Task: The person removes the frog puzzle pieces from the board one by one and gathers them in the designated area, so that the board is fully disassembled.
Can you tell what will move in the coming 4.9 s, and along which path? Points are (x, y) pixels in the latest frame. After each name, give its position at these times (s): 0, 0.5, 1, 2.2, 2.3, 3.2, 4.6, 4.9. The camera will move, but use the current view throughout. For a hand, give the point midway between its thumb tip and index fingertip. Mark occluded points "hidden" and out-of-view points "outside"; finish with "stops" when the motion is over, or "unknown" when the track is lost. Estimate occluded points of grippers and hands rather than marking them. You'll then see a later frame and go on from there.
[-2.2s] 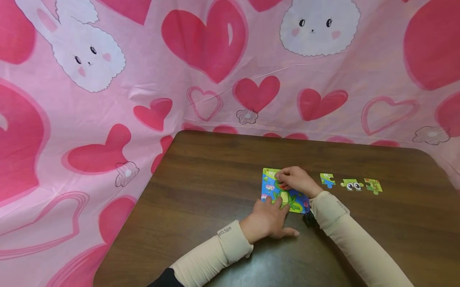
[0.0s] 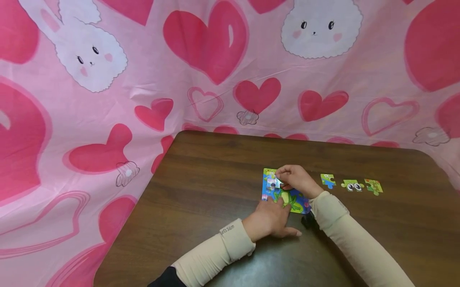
blue puzzle piece with pink lotus: (274, 183) (279, 169) (289, 168) (333, 173) (335, 174) (337, 183) (335, 199) (334, 201)
right hand: (277, 176) (282, 165) (291, 162) (340, 167) (342, 167) (345, 176) (346, 192) (349, 192)

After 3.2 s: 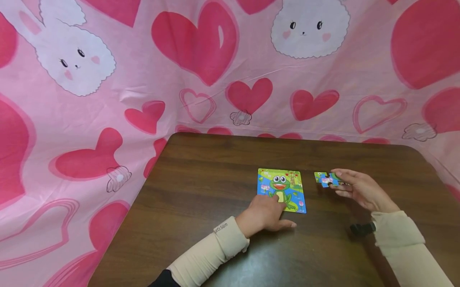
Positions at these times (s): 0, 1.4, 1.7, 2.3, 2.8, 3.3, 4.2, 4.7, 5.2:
blue puzzle piece with pink lotus: (329, 181) (328, 197) stops
right hand: (337, 174) (339, 190) (342, 190) (335, 184) (306, 176) (286, 176) (280, 176) stops

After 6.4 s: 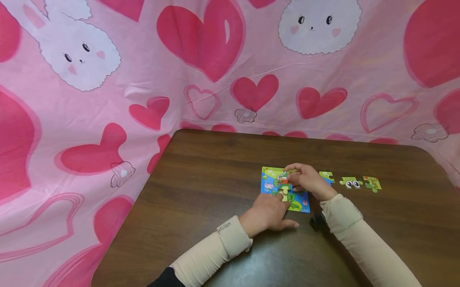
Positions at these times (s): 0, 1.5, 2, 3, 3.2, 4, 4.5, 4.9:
frog mouth puzzle piece: (285, 183) (324, 171) (345, 174) (369, 183) (365, 191) (360, 202) stops
right hand: (286, 175) (325, 162) (345, 164) (371, 175) (366, 180) (358, 192) (361, 194) (369, 193)

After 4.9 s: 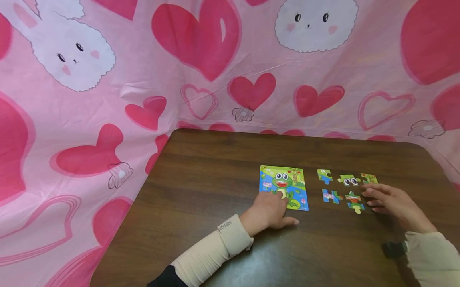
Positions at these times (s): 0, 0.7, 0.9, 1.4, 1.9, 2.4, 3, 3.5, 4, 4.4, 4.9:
right hand: (367, 191) (345, 182) (335, 177) (313, 172) (299, 174) (297, 176) stops

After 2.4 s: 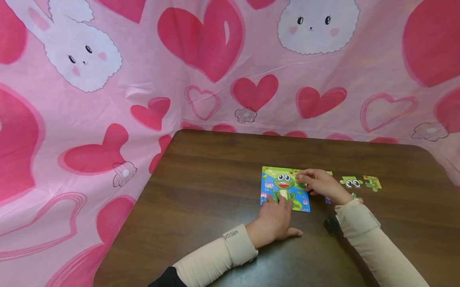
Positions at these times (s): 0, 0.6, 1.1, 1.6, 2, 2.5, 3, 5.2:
blue and green pond puzzle piece: (300, 189) (300, 189) (299, 188) (300, 188) (300, 188) (300, 186) (302, 175) (383, 187)
right hand: (299, 177) (298, 178) (298, 182) (298, 180) (298, 180) (298, 180) (307, 168) (389, 177)

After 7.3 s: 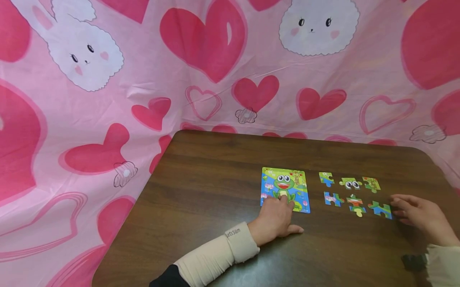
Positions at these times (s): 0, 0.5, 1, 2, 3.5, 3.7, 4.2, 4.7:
blue corner puzzle piece with lily pad: (266, 198) (266, 198) (266, 198) (266, 198) (270, 197) (270, 196) (270, 194) (281, 186)
left hand: (297, 222) (299, 220) (298, 208) (270, 189) unknown
right hand: (398, 200) (388, 190) (337, 173) (289, 178) (274, 188) (274, 189) (273, 191) (283, 177)

